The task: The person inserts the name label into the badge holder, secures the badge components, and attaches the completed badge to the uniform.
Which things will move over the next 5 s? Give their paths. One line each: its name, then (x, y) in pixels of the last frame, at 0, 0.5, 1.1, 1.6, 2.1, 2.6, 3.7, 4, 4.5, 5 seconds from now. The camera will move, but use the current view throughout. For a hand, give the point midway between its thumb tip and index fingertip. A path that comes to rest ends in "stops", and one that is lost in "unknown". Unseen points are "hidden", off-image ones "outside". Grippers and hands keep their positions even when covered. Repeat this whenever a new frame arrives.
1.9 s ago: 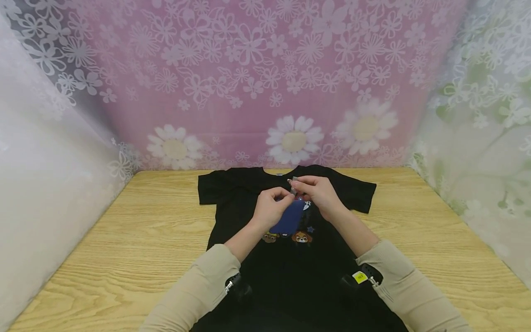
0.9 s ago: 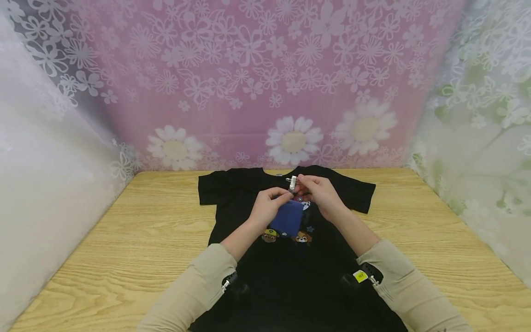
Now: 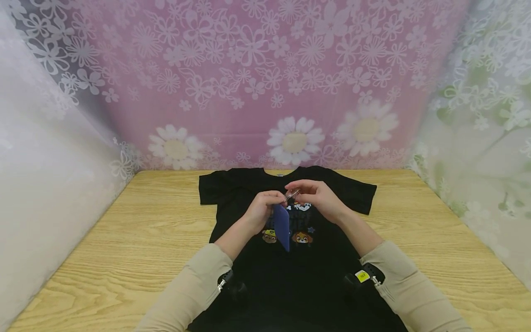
blue ID badge holder with metal clip: (282, 225) (276, 223) (276, 220) (279, 217) (280, 212) (284, 213) (287, 214) stops
left hand: (289, 200) (286, 197) (291, 194) (293, 185) (289, 183) (294, 189) stops

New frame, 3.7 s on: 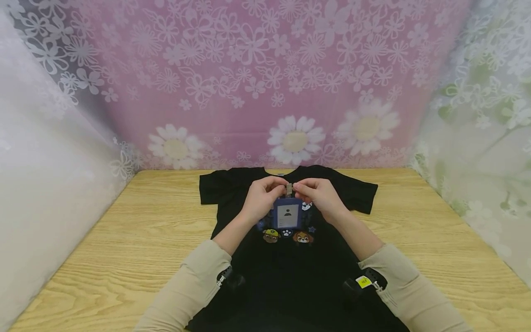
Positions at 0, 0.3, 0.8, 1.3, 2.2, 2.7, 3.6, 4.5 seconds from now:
blue ID badge holder with metal clip: (288, 214) (287, 214) (288, 214) (290, 215) (292, 212) (279, 209) (240, 227) (236, 222)
left hand: (292, 185) (291, 185) (292, 187) (293, 187) (291, 182) (284, 175) (249, 190) (240, 183)
right hand: (299, 187) (299, 188) (299, 188) (300, 188) (299, 185) (292, 182) (257, 196) (258, 184)

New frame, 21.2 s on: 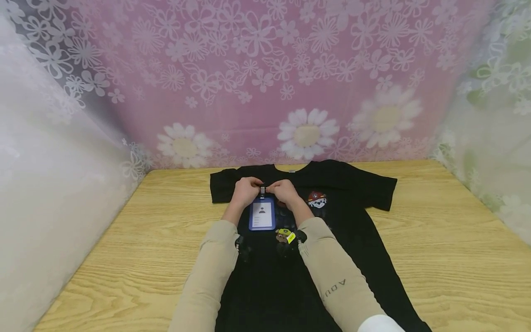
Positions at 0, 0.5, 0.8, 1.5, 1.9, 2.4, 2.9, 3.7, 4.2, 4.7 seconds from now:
left hand: (266, 185) (267, 188) (268, 188) (268, 188) (267, 188) (267, 187) (263, 183) (253, 178) (249, 189) (247, 193)
right hand: (273, 189) (273, 189) (273, 189) (273, 188) (274, 188) (273, 188) (275, 184) (308, 172) (340, 190) (347, 193)

